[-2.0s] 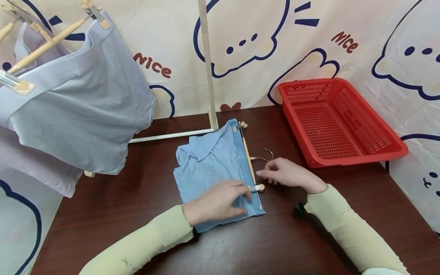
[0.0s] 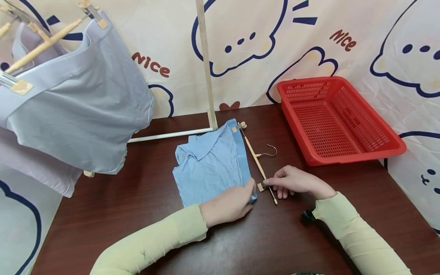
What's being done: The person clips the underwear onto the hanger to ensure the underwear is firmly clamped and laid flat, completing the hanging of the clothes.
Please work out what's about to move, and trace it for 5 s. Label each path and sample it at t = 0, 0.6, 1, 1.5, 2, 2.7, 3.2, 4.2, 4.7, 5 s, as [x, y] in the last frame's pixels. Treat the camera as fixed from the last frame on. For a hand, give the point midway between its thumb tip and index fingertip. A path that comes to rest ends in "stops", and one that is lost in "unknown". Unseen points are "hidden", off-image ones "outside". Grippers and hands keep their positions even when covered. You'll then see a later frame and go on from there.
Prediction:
light blue underwear: [212, 170] [212, 169] [212, 169] [212, 169] [212, 169] [208, 167] [208, 166] [204, 168] [209, 183] [211, 183]
wooden clip hanger: [255, 157] [253, 157] [252, 156] [251, 155] [251, 155] [248, 156] [246, 157] [236, 156] [223, 153] [211, 154]
left hand: [249, 201] [241, 204] [242, 202] [245, 200] [248, 195] [247, 168] [248, 157] [237, 150] [224, 139] [215, 135]
right hand: [267, 187] [265, 187] [263, 184] [261, 182] [260, 182] [257, 181] [254, 185] [239, 188] [233, 187] [233, 176]

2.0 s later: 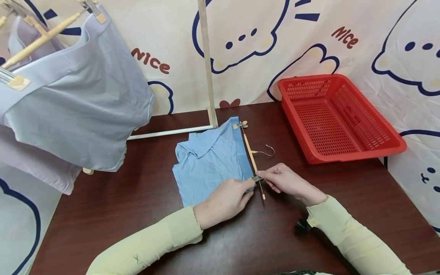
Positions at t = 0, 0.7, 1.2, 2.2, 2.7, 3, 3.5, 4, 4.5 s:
light blue underwear: [212, 167] [208, 165] [208, 164] [204, 166] [209, 181] [211, 181] [203, 177] [203, 159] [187, 152]
wooden clip hanger: [251, 153] [248, 154] [246, 155] [236, 154] [223, 151] [211, 152] [201, 152] [185, 148] [165, 141]
left hand: [248, 193] [248, 166] [249, 155] [238, 148] [224, 137] [216, 133] [207, 135] [190, 133] [169, 120]
right hand: [260, 180] [257, 179] [254, 183] [239, 186] [233, 185] [233, 174] [235, 150] [231, 133] [222, 114]

